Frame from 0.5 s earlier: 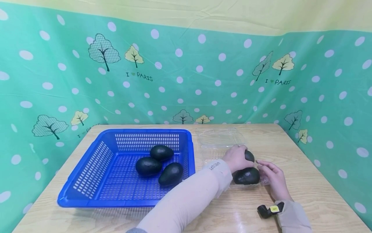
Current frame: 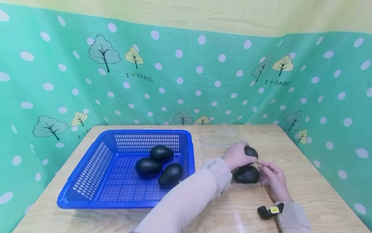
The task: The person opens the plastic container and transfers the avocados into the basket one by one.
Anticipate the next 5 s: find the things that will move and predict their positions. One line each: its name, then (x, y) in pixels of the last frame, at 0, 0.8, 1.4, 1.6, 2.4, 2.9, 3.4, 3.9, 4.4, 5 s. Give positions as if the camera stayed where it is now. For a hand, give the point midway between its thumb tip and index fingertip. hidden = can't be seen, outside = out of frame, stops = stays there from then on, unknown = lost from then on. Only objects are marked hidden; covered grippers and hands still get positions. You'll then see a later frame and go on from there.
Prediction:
dark green avocado: (249, 155) (250, 142) (251, 138) (252, 138) (246, 135) (235, 132) (222, 127) (212, 125) (202, 124) (192, 125)
left hand: (252, 153) (252, 137) (249, 131) (250, 130) (244, 129) (234, 126) (218, 120) (207, 118) (196, 118) (186, 119)

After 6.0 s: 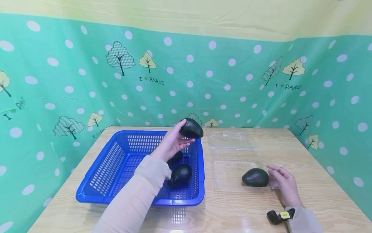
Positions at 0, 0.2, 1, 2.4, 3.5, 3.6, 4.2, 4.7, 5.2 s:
dark green avocado: (191, 129) (190, 129) (181, 128) (164, 137) (154, 142) (153, 142) (151, 144) (151, 148) (151, 151)
left hand: (185, 123) (185, 123) (175, 123) (159, 130) (150, 137) (149, 136) (147, 140) (149, 143) (149, 147)

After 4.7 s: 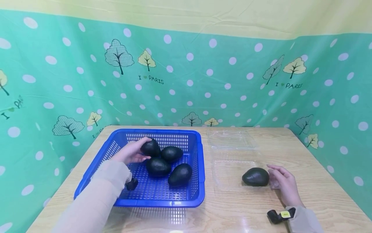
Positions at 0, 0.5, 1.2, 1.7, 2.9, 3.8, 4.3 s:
dark green avocado: (151, 148) (150, 151) (151, 154) stops

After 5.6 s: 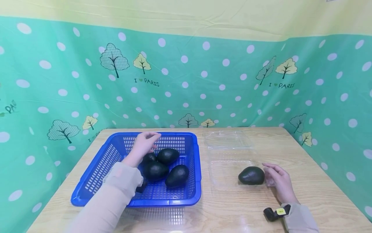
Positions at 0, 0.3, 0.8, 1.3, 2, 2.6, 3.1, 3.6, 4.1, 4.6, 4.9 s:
left hand: (156, 135) (161, 134) (168, 134) (176, 131) (189, 128) (206, 127) (218, 126) (230, 124) (242, 129) (245, 137) (250, 148)

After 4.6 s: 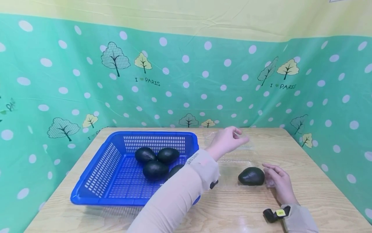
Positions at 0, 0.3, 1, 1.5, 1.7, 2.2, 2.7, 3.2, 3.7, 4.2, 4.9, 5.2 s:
dark green avocado: (252, 176) (252, 176) (252, 176) (252, 176) (252, 176) (253, 175) (253, 176) (253, 175) (253, 171) (256, 165) (257, 153) (255, 149)
left hand: (245, 138) (250, 148) (255, 158) (255, 168) (256, 172) (256, 175) (257, 176) (257, 176) (256, 173) (261, 166) (262, 150) (259, 145)

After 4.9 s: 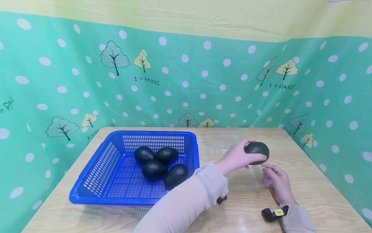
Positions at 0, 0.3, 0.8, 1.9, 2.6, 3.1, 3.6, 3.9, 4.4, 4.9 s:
dark green avocado: (256, 153) (254, 149) (244, 141) (210, 129) (196, 129) (187, 133) (183, 139) (180, 142) (180, 148) (180, 153)
left hand: (261, 150) (258, 145) (247, 137) (211, 124) (194, 124) (187, 127) (185, 134) (181, 139) (181, 146) (182, 151)

